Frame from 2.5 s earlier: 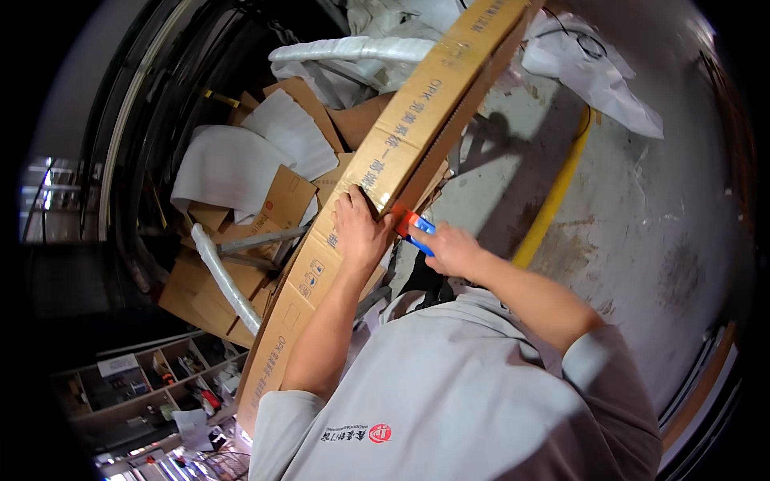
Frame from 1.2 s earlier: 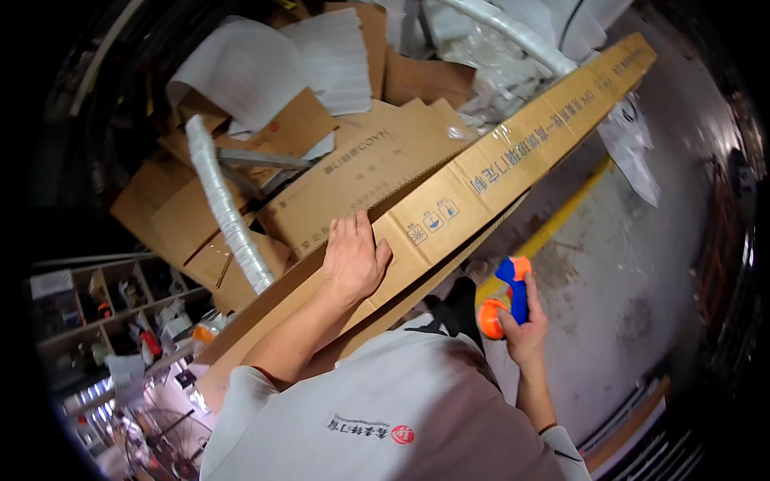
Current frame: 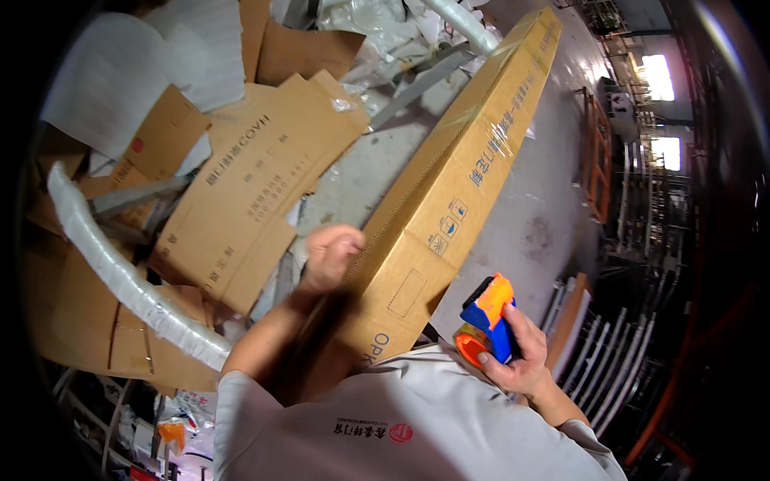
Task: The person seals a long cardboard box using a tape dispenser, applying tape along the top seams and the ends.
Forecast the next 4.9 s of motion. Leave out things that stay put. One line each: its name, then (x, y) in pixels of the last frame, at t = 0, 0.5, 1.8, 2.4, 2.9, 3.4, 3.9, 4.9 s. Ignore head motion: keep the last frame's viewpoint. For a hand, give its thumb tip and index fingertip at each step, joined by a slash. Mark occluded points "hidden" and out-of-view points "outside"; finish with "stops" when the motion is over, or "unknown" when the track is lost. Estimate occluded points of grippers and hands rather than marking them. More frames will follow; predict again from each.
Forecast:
blue and orange tape dispenser: (487, 321) (450, 291) (426, 319) (433, 328) (424, 321) (437, 328) (412, 323) (404, 312)
left hand: (361, 243)/(354, 253) (376, 239)/(407, 257) (379, 269)/(390, 278) (357, 248)/(379, 259) (388, 341)/(372, 313) (373, 335)/(360, 313) (353, 341)/(360, 312) (343, 311)/(343, 302)
right hand: (482, 353)/(503, 306) (460, 328)/(438, 291) (435, 357)/(423, 311) (446, 361)/(430, 320) (446, 349)/(422, 309) (453, 353)/(435, 322) (419, 347)/(416, 326) (413, 331)/(408, 315)

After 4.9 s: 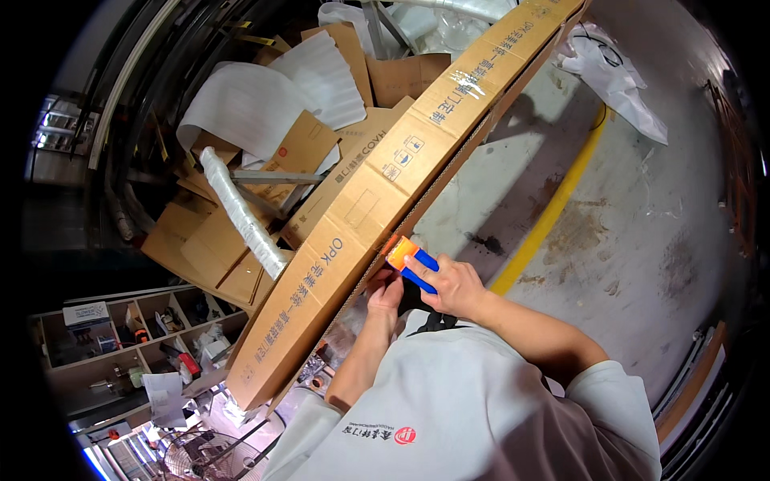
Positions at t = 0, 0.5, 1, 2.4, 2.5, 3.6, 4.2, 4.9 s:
blue and orange tape dispenser: (410, 262) (406, 261) (420, 269) (346, 211) (360, 218) (426, 272) (413, 260) (403, 243)
left hand: (390, 272)/(394, 266) (376, 247)/(354, 210) (370, 267)/(364, 225) (366, 243)/(374, 253) (383, 250)/(389, 261) (362, 271)/(339, 239) (382, 250)/(351, 215) (376, 240)/(349, 206)
right hand: (427, 292)/(406, 261) (416, 285)/(400, 261) (424, 288)/(411, 268) (456, 251)/(458, 240) (453, 234)/(455, 223) (438, 298)/(420, 267) (423, 280)/(412, 258) (405, 266)/(414, 225)

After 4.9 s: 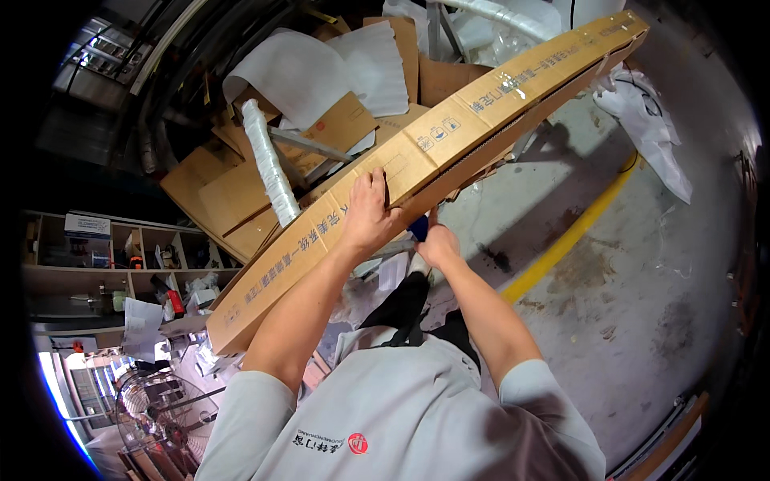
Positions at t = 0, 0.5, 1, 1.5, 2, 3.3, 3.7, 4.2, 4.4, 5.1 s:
blue and orange tape dispenser: (420, 226) (446, 339) (400, 348) (350, 367) (275, 336) (248, 283) (265, 301) (267, 300) (264, 302) (286, 327)
left hand: (397, 209)/(379, 170) (373, 241)/(378, 212) (289, 319)/(284, 287) (290, 325)/(285, 294) (258, 297)/(273, 316) (333, 295)/(331, 306) (341, 309)/(339, 319) (290, 282)/(291, 287) (273, 288)/(271, 285) (287, 323)/(275, 296)
right hand: (417, 249)/(434, 213) (436, 339)/(458, 333) (392, 356)/(416, 342) (343, 377)/(371, 359) (279, 359)/(263, 336) (235, 306)/(249, 273) (250, 330)/(262, 293) (256, 327)/(272, 292) (258, 333)/(268, 296) (291, 354)/(286, 322)

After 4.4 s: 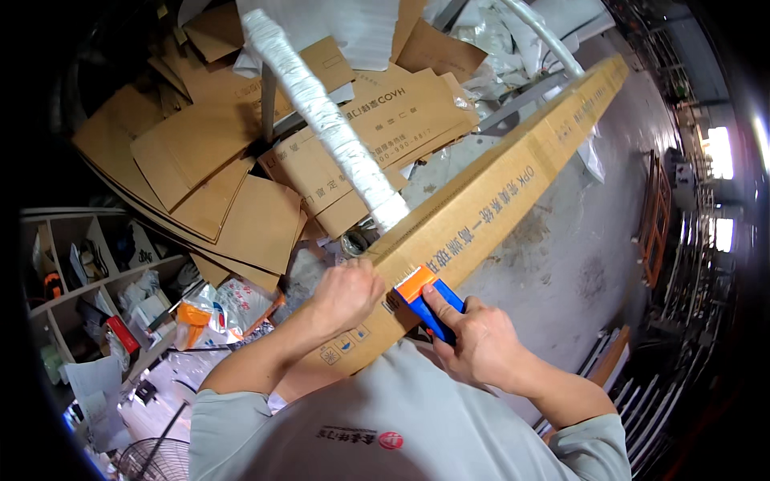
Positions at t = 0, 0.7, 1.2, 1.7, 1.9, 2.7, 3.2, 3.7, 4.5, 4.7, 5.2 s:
blue and orange tape dispenser: (428, 299) (438, 321) (416, 309) (388, 297) (390, 297) (351, 266) (347, 216) (423, 283) (446, 321) (430, 311) (402, 301)
left hand: (377, 278)/(362, 276) (393, 320)/(389, 289) (391, 305)/(384, 276) (397, 294)/(389, 275) (398, 295)/(400, 273) (343, 261)/(341, 273) (335, 198)/(342, 200) (446, 325)/(442, 323) (375, 318)/(356, 285) (379, 316)/(362, 282) (395, 291)/(378, 253)
right hand: (437, 344)/(434, 290) (444, 351)/(440, 315) (415, 336)/(420, 311) (386, 322)/(389, 301) (390, 318)/(406, 289) (376, 307)/(374, 296) (370, 311)/(370, 302) (465, 290)/(462, 277) (448, 342)/(449, 315) (429, 333)/(433, 313) (405, 325)/(404, 301)

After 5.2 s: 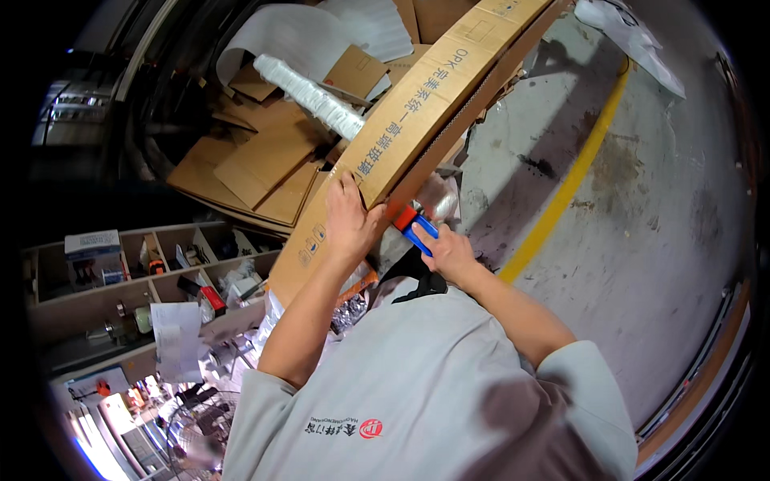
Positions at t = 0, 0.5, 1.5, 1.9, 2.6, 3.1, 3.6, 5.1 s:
blue and orange tape dispenser: (416, 230) (455, 270) (436, 303) (352, 306) (283, 283) (309, 302) (306, 300) (346, 289)
left hand: (378, 207)/(346, 172) (400, 235)/(402, 227) (405, 289)/(411, 290) (325, 292)/(339, 294) (329, 242)/(332, 246) (372, 274)/(384, 283) (317, 246)/(324, 253) (322, 279)/(301, 272)
right hand: (426, 256)/(417, 229) (460, 280)/(461, 269) (440, 324)/(440, 304) (371, 336)/(341, 309) (280, 318)/(276, 278) (308, 334)/(297, 297) (304, 333)/(306, 298) (352, 312)/(340, 288)

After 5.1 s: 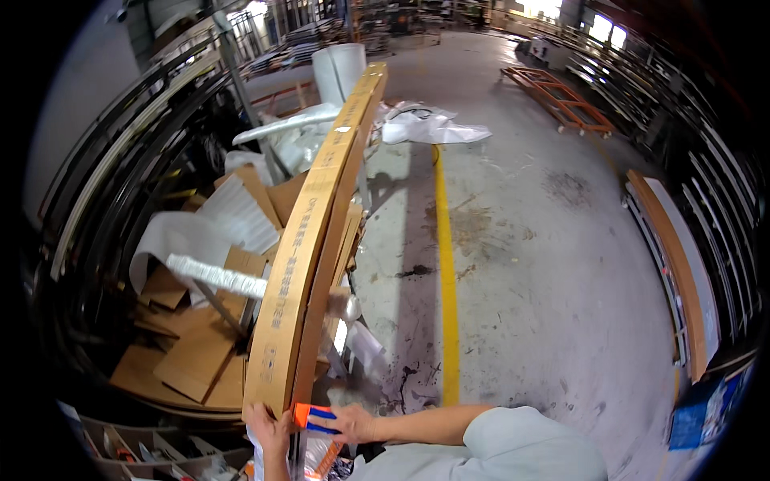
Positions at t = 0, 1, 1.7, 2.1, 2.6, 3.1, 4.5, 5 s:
blue and orange tape dispenser: (315, 418) (347, 414) (297, 413) (274, 407) (219, 389) (281, 409) (331, 412) (389, 403)
left hand: (290, 414)/(268, 414) (281, 419)/(272, 413) (292, 422)/(297, 428) (262, 407)/(266, 408) (215, 394)/(221, 393) (338, 418)/(336, 418) (295, 410)/(259, 384) (336, 396)/(332, 392)
right hand: (332, 438)/(309, 417) (351, 428)/(346, 410) (311, 422)/(305, 406) (280, 418)/(277, 399) (369, 429)/(369, 418) (284, 410)/(268, 375) (347, 425)/(323, 410) (392, 408)/(383, 395)

